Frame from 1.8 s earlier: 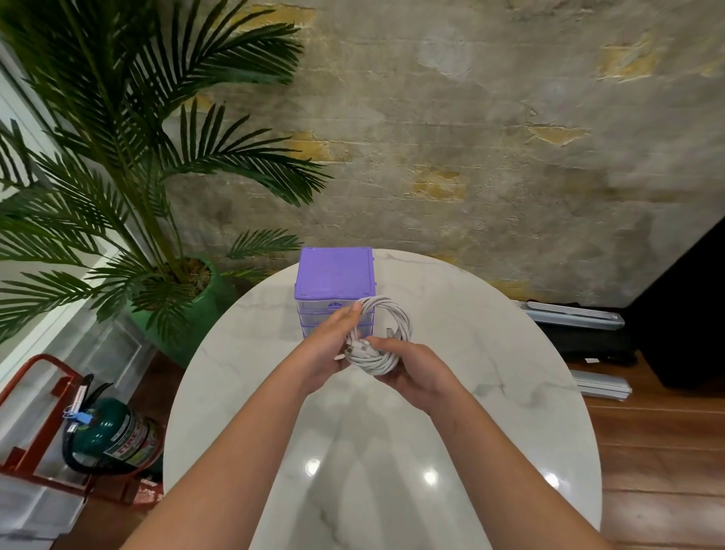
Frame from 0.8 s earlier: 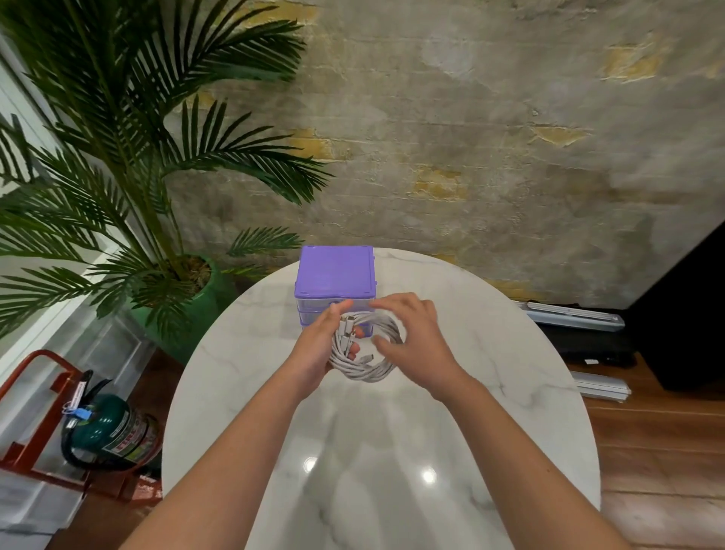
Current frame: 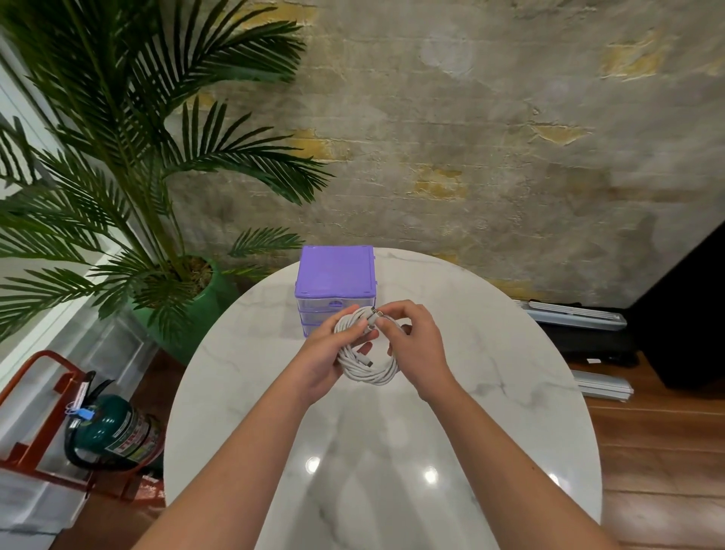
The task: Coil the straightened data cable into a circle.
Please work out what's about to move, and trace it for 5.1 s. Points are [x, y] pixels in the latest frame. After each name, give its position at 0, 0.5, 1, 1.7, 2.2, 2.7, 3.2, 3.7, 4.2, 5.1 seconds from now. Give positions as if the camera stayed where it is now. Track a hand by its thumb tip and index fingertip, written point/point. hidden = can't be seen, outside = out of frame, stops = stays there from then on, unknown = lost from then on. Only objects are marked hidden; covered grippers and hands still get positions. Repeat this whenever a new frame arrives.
white coiled data cable: [367, 346] [367, 344] [368, 345] [373, 348] [368, 344] [373, 336] [375, 340] [379, 337] [373, 330] [371, 332]
left hand: [368, 323]/[364, 308] [361, 314]/[365, 303] [356, 309]/[373, 313] [365, 312]/[367, 303] [368, 306]/[365, 303] [363, 300]/[372, 304] [360, 298]/[377, 307] [364, 299]/[379, 303] [362, 298]/[374, 290] [375, 313]/[378, 304]
right hand: [380, 319]/[378, 312] [383, 322]/[378, 306] [369, 330]/[375, 323] [371, 327]/[386, 325] [365, 325]/[370, 318] [370, 319]/[369, 311] [367, 316]/[365, 303] [368, 314]/[376, 314] [376, 318]/[382, 307] [382, 315]/[387, 303]

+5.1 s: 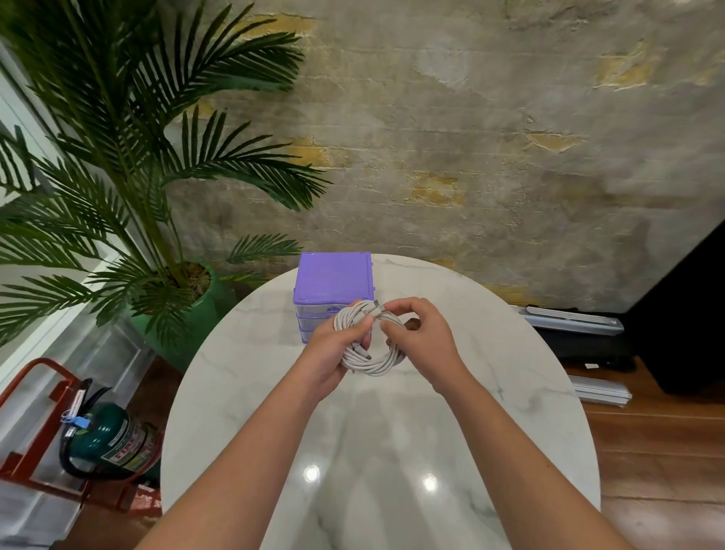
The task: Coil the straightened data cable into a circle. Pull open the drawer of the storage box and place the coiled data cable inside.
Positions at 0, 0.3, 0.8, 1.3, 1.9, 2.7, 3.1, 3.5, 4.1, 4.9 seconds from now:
white coiled data cable: [369, 338] [372, 342] [369, 345] [348, 403] [346, 438] stops
clear plastic drawer with purple handle: [307, 338] [307, 338] [307, 338] [307, 338] [307, 338] [307, 338] [307, 338] [307, 338] [320, 324] [330, 344]
left hand: [373, 320]/[376, 311] [366, 310]/[379, 314] [367, 336]/[363, 317] [352, 391]/[350, 383] [342, 434]/[341, 427] [330, 430]/[315, 413] [307, 332]/[294, 331] [311, 298]/[312, 306] stops
right hand: [380, 321]/[384, 309] [372, 324]/[384, 311] [385, 332]/[390, 324] [365, 404]/[365, 396] [363, 448]/[372, 436] [381, 414]/[376, 416] [355, 362]/[349, 361] [338, 340]/[339, 348] [339, 341]/[338, 345] [362, 356]/[371, 347]

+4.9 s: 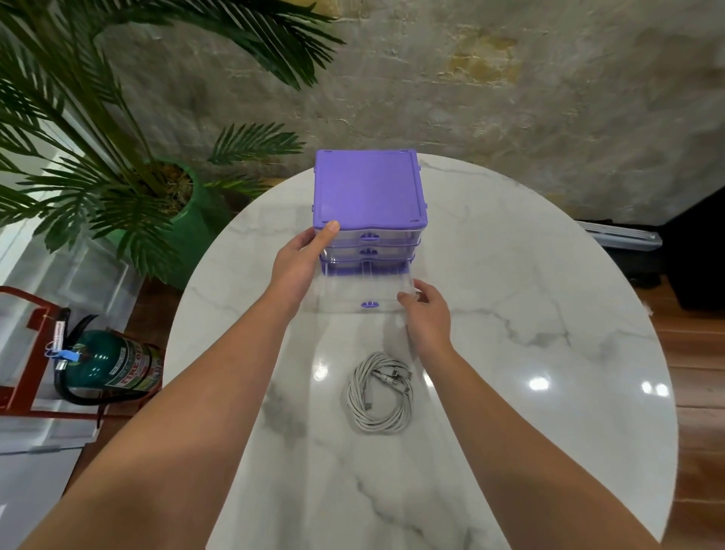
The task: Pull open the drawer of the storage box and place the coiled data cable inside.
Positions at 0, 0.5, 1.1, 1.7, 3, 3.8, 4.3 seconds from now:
white coiled data cable: [379, 392] [379, 392] [379, 392] [375, 390] [367, 292] [369, 294] [369, 281]
clear plastic drawer with purple handle: [367, 286] [369, 308] [369, 309] [369, 309] [369, 309] [368, 307] [368, 296]
left hand: [339, 220]/[332, 227] [337, 222]/[332, 228] [320, 347]/[314, 336] [348, 393]/[348, 370] [324, 317]/[322, 287] [337, 223]/[316, 227] [340, 222]/[336, 229]
right hand: [400, 294]/[410, 281] [400, 326]/[402, 313] [412, 372]/[411, 366] [397, 396]/[406, 374] [397, 305]/[387, 285] [392, 339]/[418, 296] [393, 317]/[411, 292]

